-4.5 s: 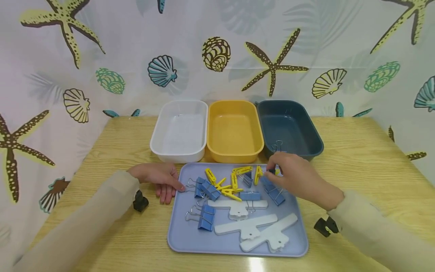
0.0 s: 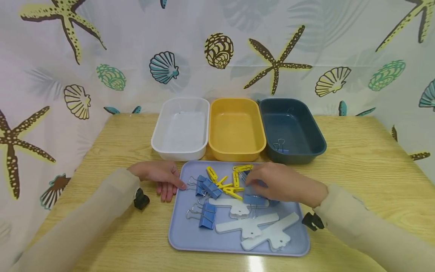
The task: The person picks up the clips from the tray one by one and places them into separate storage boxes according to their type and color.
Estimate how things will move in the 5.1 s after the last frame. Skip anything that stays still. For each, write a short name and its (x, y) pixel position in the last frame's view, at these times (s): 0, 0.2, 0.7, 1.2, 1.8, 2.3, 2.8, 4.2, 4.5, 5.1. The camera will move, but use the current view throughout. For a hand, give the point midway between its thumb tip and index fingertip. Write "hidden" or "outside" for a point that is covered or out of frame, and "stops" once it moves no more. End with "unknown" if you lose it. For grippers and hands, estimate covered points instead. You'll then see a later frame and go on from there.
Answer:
blue binder clip: (244, 177) (244, 177) (244, 177) (244, 177) (244, 177) (244, 177) hidden (248, 178) (251, 175) (261, 172)
blue binder clip: (251, 193) (252, 195) (253, 201) (245, 192) (236, 185) (231, 196) stops
right hand: (249, 186) (252, 190) (251, 191) (250, 190) (238, 183) (243, 161) (241, 171) (247, 170) (251, 168) (259, 165)

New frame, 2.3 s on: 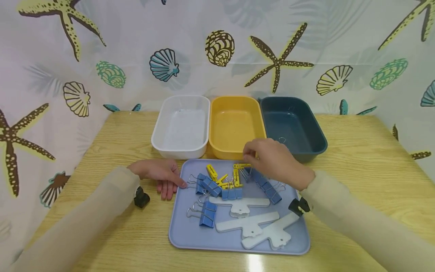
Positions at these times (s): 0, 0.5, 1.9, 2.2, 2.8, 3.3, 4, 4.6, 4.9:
blue binder clip: (247, 175) hidden (249, 177) (252, 173) (262, 171) (271, 167) (277, 161) (283, 159) (287, 158)
right hand: (243, 160) (242, 170) (248, 169) (251, 166) (260, 163) (269, 158) (280, 153) (286, 151) (289, 150)

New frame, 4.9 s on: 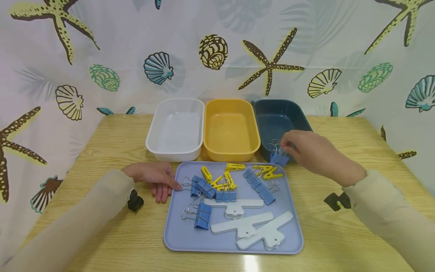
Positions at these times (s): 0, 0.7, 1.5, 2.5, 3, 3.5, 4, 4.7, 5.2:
blue binder clip: (280, 159) (284, 155) (287, 149) stops
right hand: (282, 151) (286, 146) (289, 140) (289, 135) stops

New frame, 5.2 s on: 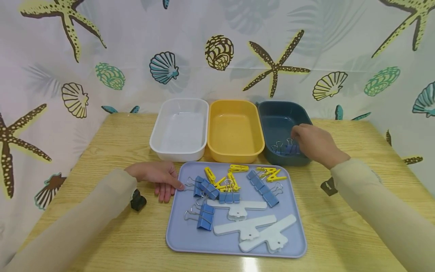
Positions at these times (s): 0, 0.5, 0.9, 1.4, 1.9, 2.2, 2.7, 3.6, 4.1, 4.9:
right hand: (292, 138) (292, 137) (291, 138) (293, 139) (292, 139) (291, 137) (282, 137) (276, 142) (276, 140) (274, 136)

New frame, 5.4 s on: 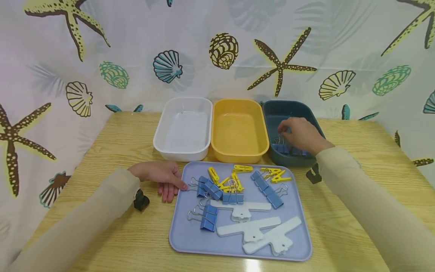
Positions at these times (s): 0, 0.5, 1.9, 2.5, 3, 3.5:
right hand: (278, 134) (283, 132) (287, 136) (288, 140) (288, 141) (287, 144)

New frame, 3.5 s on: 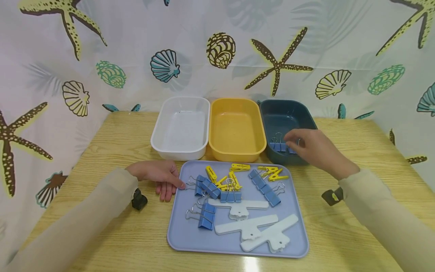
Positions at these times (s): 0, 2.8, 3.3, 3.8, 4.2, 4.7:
right hand: (283, 143) (278, 175) (277, 181) stops

